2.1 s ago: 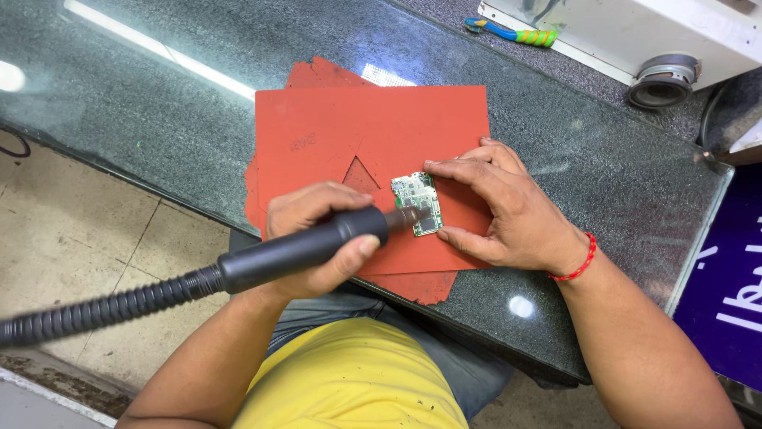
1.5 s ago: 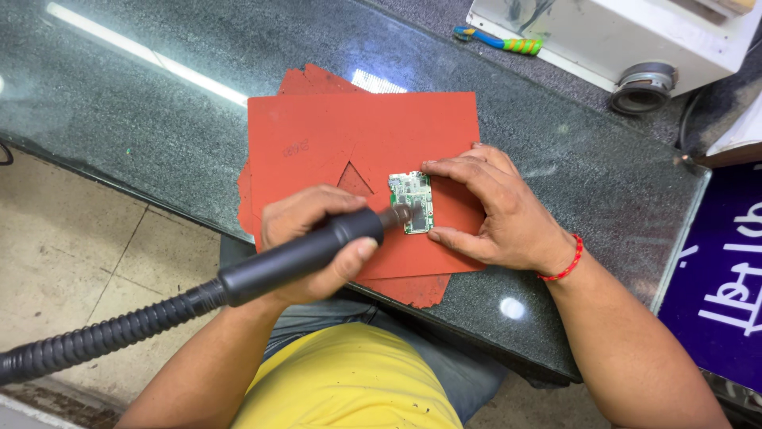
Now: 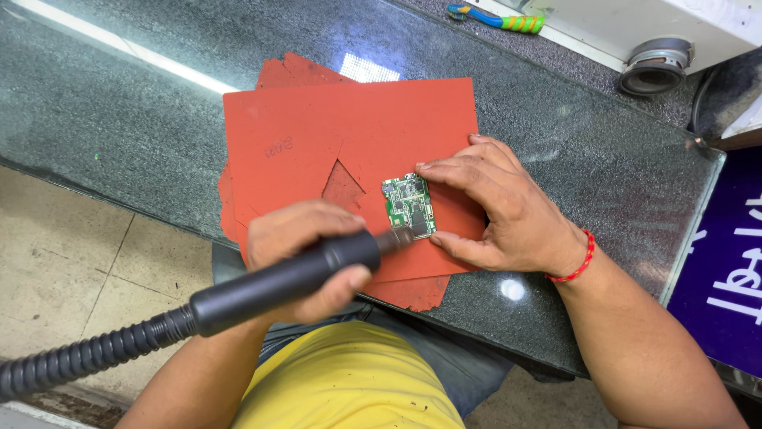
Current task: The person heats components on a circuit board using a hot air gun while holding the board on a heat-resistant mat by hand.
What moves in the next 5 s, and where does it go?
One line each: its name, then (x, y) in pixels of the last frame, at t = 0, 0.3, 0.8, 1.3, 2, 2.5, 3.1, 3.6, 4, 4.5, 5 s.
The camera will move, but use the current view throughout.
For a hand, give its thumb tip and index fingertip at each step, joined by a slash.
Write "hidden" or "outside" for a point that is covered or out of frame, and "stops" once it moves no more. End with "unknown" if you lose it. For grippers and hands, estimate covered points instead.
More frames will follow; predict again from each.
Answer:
left hand: (367, 273)/(355, 229) (370, 274)/(356, 228) (369, 259)/(352, 211) (363, 243)/(345, 198) (367, 274)/(353, 228) (364, 292)/(358, 240) (369, 291)/(363, 243) (363, 275)/(349, 231) (369, 273)/(355, 227) (367, 283)/(358, 238) (368, 285)/(359, 236)

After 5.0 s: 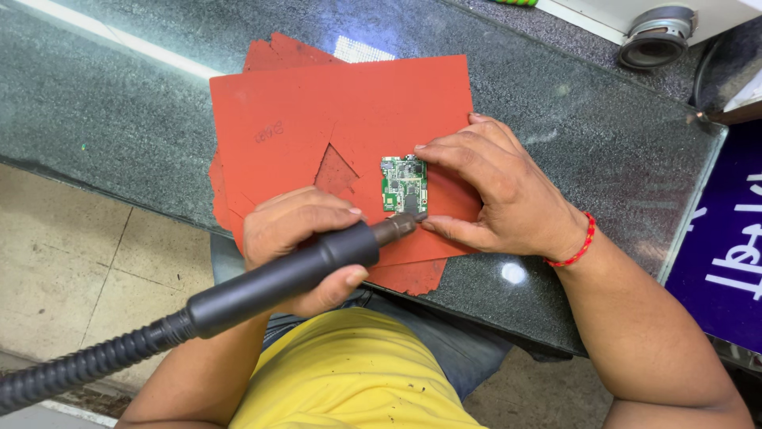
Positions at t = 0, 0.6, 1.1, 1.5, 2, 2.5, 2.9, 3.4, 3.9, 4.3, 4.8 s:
black hot air gun: (290, 276) (291, 265) (283, 279) (278, 270) (280, 265) (272, 260) (278, 272) (273, 269) (263, 264) (266, 271) (285, 261)
small green circuit board: (405, 188) (415, 199) (424, 197) (418, 201) (420, 192) (418, 189) (418, 183) (421, 185) (424, 203) stops
left hand: (361, 270)/(351, 220) (363, 247)/(345, 201) (356, 266)/(343, 221) (351, 253)/(336, 208) (350, 243)/(332, 202) (342, 229)/(323, 191) (350, 252)/(331, 212) (348, 254)/(333, 210) (336, 239)/(320, 200) (348, 259)/(336, 215) (353, 250)/(338, 209)
right hand: (427, 225)/(421, 154) (422, 233)/(420, 149) (425, 224)/(437, 171) (435, 226)/(432, 175) (430, 221)/(435, 170) (429, 220)/(434, 167) (429, 212)/(441, 164) (438, 211)/(439, 164) (454, 228)/(441, 180) stops

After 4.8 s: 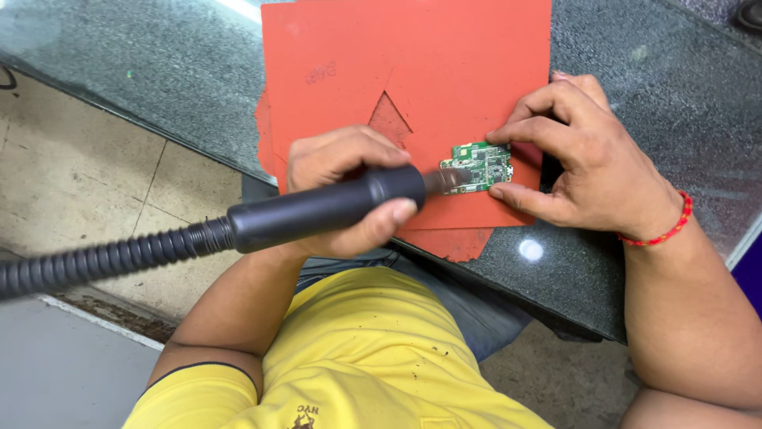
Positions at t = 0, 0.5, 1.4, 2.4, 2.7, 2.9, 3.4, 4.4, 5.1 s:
black hot air gun: (333, 207) (333, 194) (327, 213) (355, 170) (343, 184) (345, 193) (312, 192) (320, 188) (321, 212)
left hand: (404, 203)/(393, 159) (401, 190)/(386, 147) (400, 219)/(393, 172) (416, 172)/(405, 142) (410, 190)/(402, 153) (412, 192)/(399, 151) (386, 190)/(377, 151) (389, 192)/(380, 153) (390, 228)/(389, 180)
right hand: (500, 196)/(498, 142) (502, 191)/(501, 140) (494, 194)/(494, 140) (511, 183)/(508, 133) (507, 192)/(506, 138) (501, 189)/(498, 133) (502, 195)/(498, 142) (500, 199)/(495, 142) (498, 202)/(495, 144)

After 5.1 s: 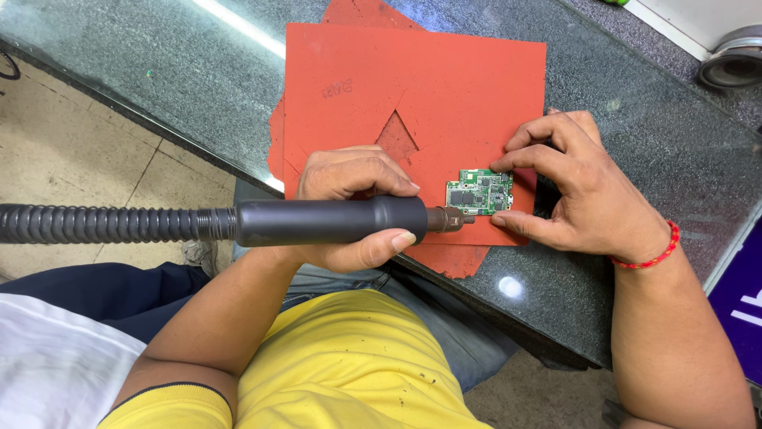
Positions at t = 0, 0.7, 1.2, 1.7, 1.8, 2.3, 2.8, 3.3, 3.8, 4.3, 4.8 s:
black hot air gun: (339, 222) (345, 210) (348, 214) (362, 218) (355, 210) (356, 219) (349, 226) (353, 227) (350, 230) (348, 210) (342, 214)
small green circuit board: (480, 192) (480, 193) (482, 187) (488, 179) (493, 178) (498, 187) (502, 190) (495, 186) stops
left hand: (404, 240)/(405, 195) (415, 210)/(402, 172) (421, 213)/(408, 177) (432, 221)/(419, 183) (430, 211)/(419, 169) (427, 229)/(421, 186) (416, 241)/(416, 195) (420, 238)/(417, 191) (421, 243)/(414, 192) (421, 212)/(406, 177) (413, 221)/(406, 179)
right hand: (500, 222)/(500, 169) (502, 223)/(501, 170) (496, 214)/(498, 162) (484, 208)/(494, 158) (487, 209)/(495, 156) (494, 218)/(490, 166) (498, 220)/(493, 166) (497, 216)/(490, 165) (492, 222)/(498, 169) (520, 158)/(540, 132) (536, 140)/(569, 156)

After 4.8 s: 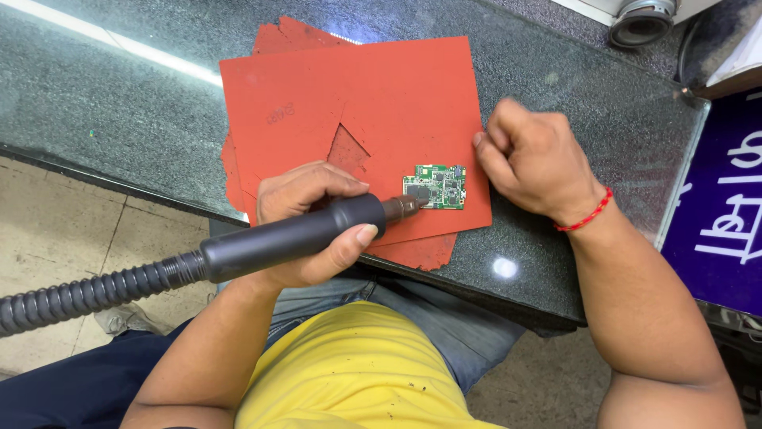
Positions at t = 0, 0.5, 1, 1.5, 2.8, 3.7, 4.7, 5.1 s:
black hot air gun: (300, 237) (302, 234) (299, 234) (326, 238) (340, 219) (298, 239) (308, 232) (300, 221)
left hand: (369, 232)/(356, 194) (370, 230)/(356, 191) (367, 221)/(354, 183) (382, 243)/(374, 202) (389, 223)/(376, 190) (374, 246)/(365, 206) (373, 216)/(359, 179) (370, 210)/(354, 176)
right hand: (475, 135)/(507, 145) (517, 131)/(555, 149) (460, 220)/(460, 163) (465, 210)/(463, 165) (471, 195)/(466, 147) (457, 211)/(454, 161) stops

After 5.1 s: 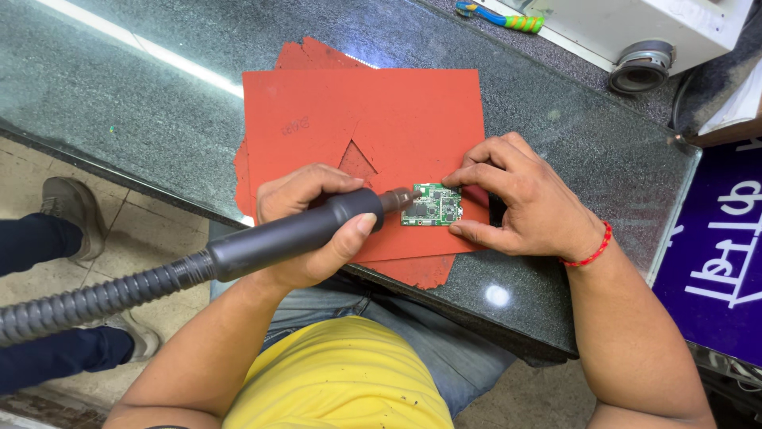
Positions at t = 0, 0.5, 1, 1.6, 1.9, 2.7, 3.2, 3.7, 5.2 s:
black hot air gun: (302, 234) (299, 233) (312, 239) (308, 231) (305, 228) (315, 230) (313, 236) (309, 246) (307, 253)
small green circuit board: (432, 205) (431, 207) (430, 200) (431, 198) (431, 198) (429, 197) (431, 197) (431, 196) (440, 192)
left hand: (371, 227)/(358, 194) (371, 237)/(360, 203) (378, 246)/(369, 210) (369, 221)/(357, 191) (367, 213)/(354, 184) (379, 217)/(359, 182) (376, 222)/(359, 186) (375, 226)/(355, 191) (377, 243)/(360, 208)

